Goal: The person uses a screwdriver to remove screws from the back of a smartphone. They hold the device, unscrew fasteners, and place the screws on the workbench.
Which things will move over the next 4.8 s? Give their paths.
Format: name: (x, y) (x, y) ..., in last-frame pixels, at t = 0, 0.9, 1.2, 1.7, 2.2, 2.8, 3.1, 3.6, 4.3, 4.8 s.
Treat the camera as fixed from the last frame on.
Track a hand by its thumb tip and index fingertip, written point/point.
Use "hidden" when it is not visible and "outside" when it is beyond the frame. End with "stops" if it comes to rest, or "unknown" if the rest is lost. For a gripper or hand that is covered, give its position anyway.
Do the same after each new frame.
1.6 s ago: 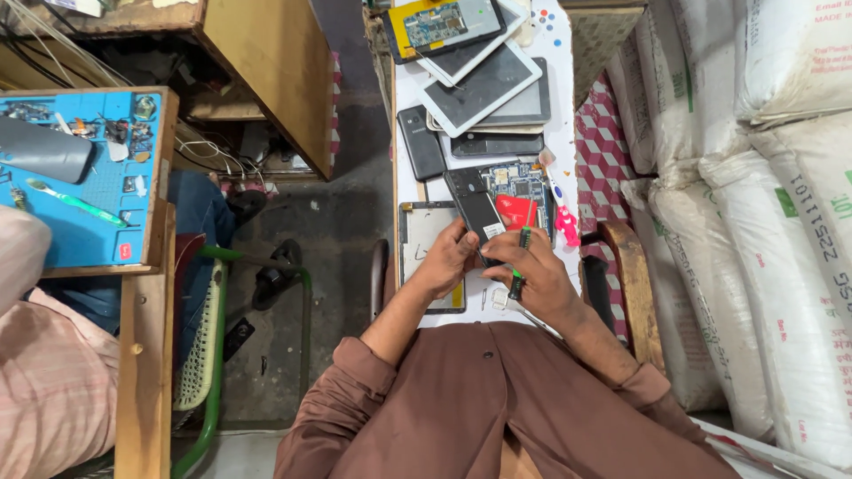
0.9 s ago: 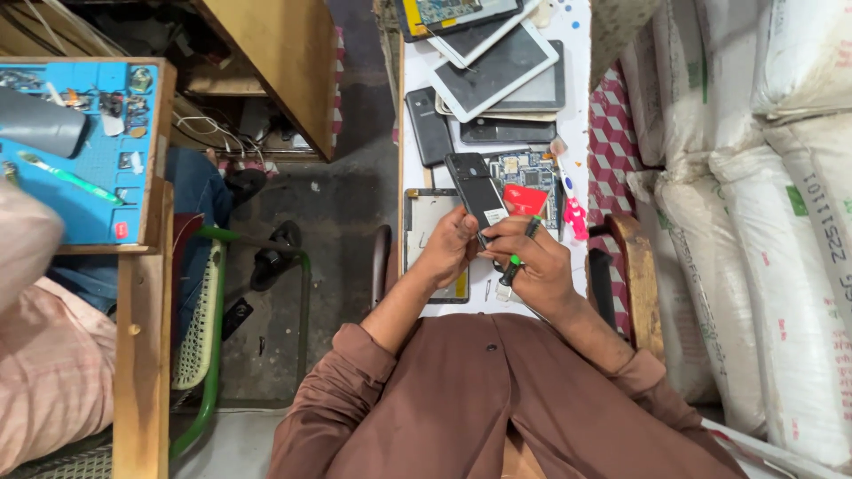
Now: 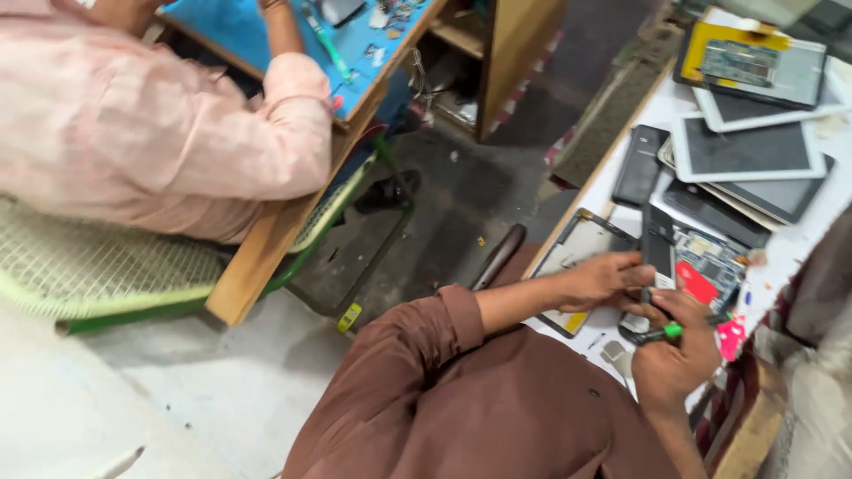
black smartphone with white label: (658, 249) (656, 250) (659, 252) (671, 256) (671, 258) (670, 262) (670, 265) (672, 243) (667, 255) (677, 257)
green and black screwdriver: (690, 327) (684, 328) (687, 333) (679, 328) (752, 359) (718, 353) (712, 344) (733, 344) (719, 343) (726, 341)
left hand: (651, 267)/(652, 279) (654, 277)/(667, 287) (657, 275)/(674, 283) (660, 274)/(663, 291) (667, 242)/(689, 280) (666, 248)/(686, 284) (651, 253)/(663, 276) (658, 238)/(679, 257) (655, 257)/(668, 246) (671, 277)/(696, 257)
right hand: (650, 305)/(659, 297) (640, 298)/(650, 302) (645, 297)/(656, 300) (659, 307)/(660, 288) (715, 348)/(747, 321) (661, 333)/(702, 317) (661, 325)/(688, 309) (704, 323)/(712, 313) (674, 319)/(696, 309) (690, 317)/(704, 307)

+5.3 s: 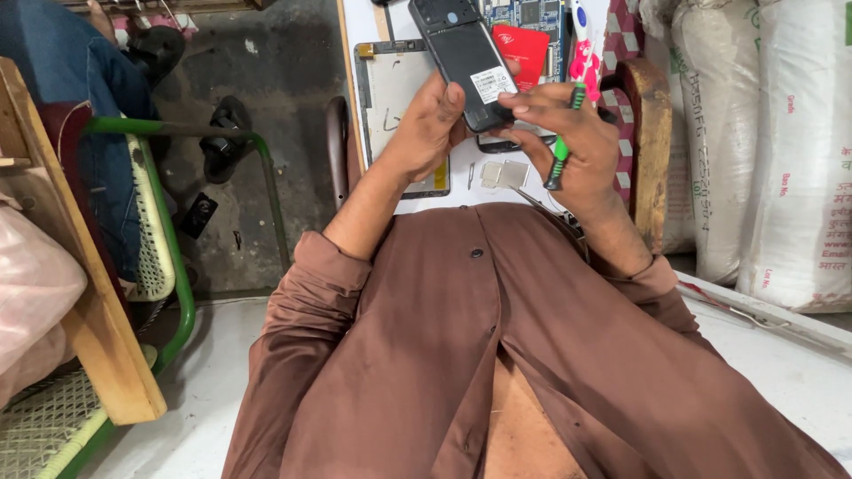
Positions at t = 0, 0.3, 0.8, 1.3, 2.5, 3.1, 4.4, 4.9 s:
green and black screwdriver: (568, 128) (557, 131) (566, 131) (564, 125) (559, 121) (564, 113) (549, 127) (543, 121)
left hand: (451, 88)/(489, 61) (439, 88)/(495, 73) (473, 61)/(493, 54) (476, 64)/(494, 56) (468, 64)/(492, 72) (454, 58)/(490, 79) (479, 100)/(491, 90) (480, 98)/(482, 71)
right hand: (506, 133)/(520, 109) (505, 133)/(508, 110) (511, 129)/(520, 117) (506, 124)/(513, 113) (503, 122)/(509, 112) (509, 113)/(516, 101) (490, 125)/(503, 109) (489, 123)/(502, 110)

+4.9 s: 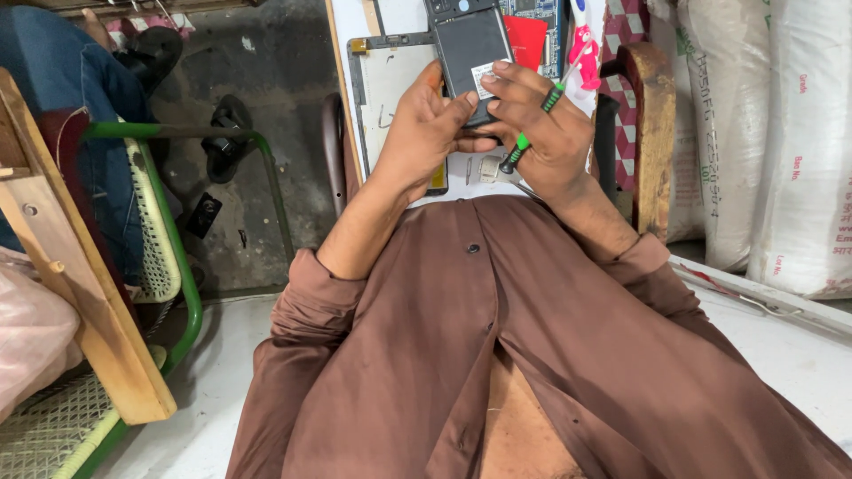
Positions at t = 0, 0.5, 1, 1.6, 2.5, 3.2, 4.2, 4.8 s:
green and black screwdriver: (541, 117) (572, 116) (558, 118) (550, 127) (558, 114) (547, 132) (558, 109) (556, 112)
left hand: (475, 95)/(478, 66) (469, 92)/(452, 35) (476, 95)/(454, 28) (476, 93)/(455, 30) (476, 91)/(467, 43) (479, 99)/(466, 43) (478, 95)/(465, 44) (480, 99)/(461, 34)
right hand: (486, 120)/(497, 107) (503, 116)/(516, 103) (503, 118)/(505, 108) (501, 121)/(503, 117) (502, 118)/(505, 105) (505, 125)/(501, 120) (497, 123)/(501, 100) (498, 126)/(500, 108)

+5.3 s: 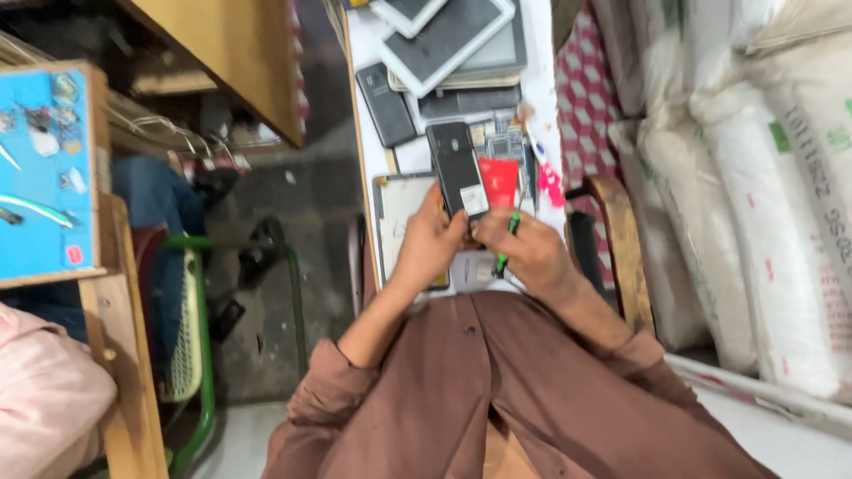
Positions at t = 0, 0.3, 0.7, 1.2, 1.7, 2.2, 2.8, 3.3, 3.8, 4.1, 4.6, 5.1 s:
black smartphone with white label: (458, 173) (457, 178) (455, 179) (457, 183) (467, 182) (462, 178) (462, 170) (463, 172) (454, 180) (439, 173) (437, 178) (433, 178)
green and black screwdriver: (510, 237) (506, 239) (520, 226) (509, 232) (524, 233) (521, 230) (519, 225) (521, 225) (519, 240) (502, 234) (500, 241) (491, 244)
left hand: (464, 213)/(451, 171) (464, 217)/(457, 182) (464, 212)/(458, 183) (471, 221)/(461, 187) (435, 229)/(435, 199) (547, 382)/(575, 362) (494, 400)/(518, 395) (389, 272)/(407, 261) (444, 216)/(456, 203) (433, 204)/(452, 188) (437, 209)/(452, 202) (453, 228)/(460, 202)
right hand: (492, 240)/(478, 229) (489, 242)/(479, 231) (484, 229)/(484, 215) (477, 250)/(474, 213) (495, 229)/(492, 218) (492, 228)/(491, 222) (487, 222)/(490, 216) (489, 216)/(491, 215) (476, 228)/(479, 224) (457, 229)/(463, 222) (464, 231)/(470, 220) (457, 242)/(453, 238)

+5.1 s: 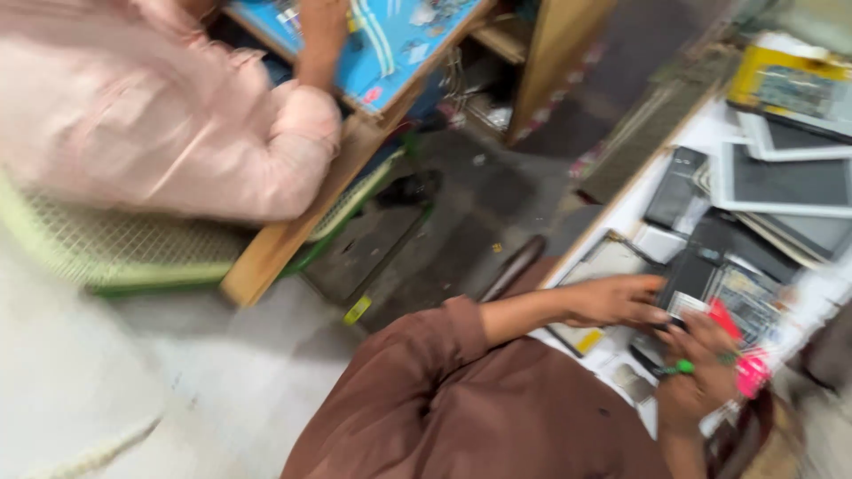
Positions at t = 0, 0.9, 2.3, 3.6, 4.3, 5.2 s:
black smartphone with white label: (696, 269) (696, 284) (700, 286) (696, 288) (702, 287) (691, 289)
green and black screwdriver: (703, 363) (717, 367) (721, 372) (720, 370) (728, 372) (709, 372)
right hand: (668, 332)/(672, 327) (671, 343)/(685, 334) (673, 343)/(692, 334) (682, 344)/(691, 336) (699, 349)/(697, 337) (686, 343)/(681, 335)

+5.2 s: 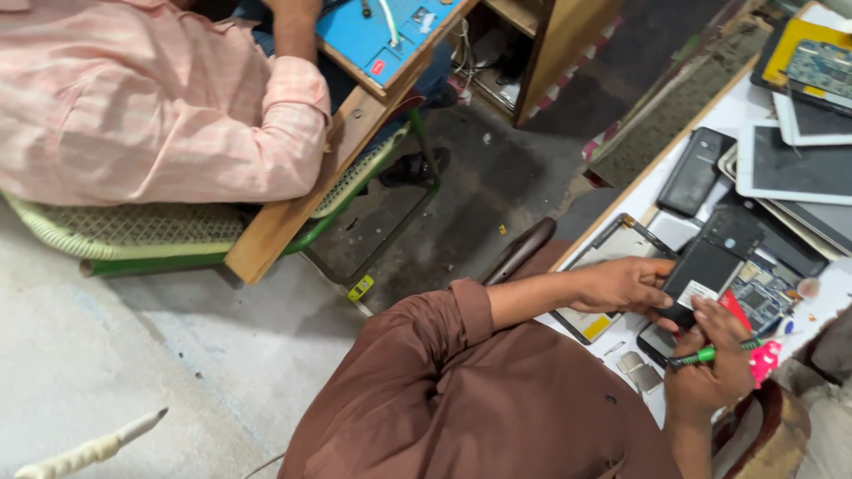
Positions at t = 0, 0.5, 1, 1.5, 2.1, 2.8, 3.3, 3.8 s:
black smartphone with white label: (710, 266) (705, 258) (701, 259) (708, 263) (722, 253) (733, 253) (735, 248) (722, 242)
green and black screwdriver: (723, 350) (718, 345) (717, 344) (724, 346) (747, 349) (764, 354) (763, 350) (735, 331)
left hand: (669, 300)/(698, 287) (666, 293)/(693, 283) (663, 293)/(688, 284) (666, 294)/(698, 280) (675, 285)/(704, 267) (691, 278)/(713, 267) (697, 274)/(718, 267) (671, 280)/(687, 269)
right hand: (701, 320)/(697, 312) (697, 320)/(691, 311) (691, 321)/(686, 314) (700, 317)/(699, 307) (714, 318)/(732, 312) (722, 317)/(750, 311) (706, 313)/(768, 304) (676, 297)/(713, 289)

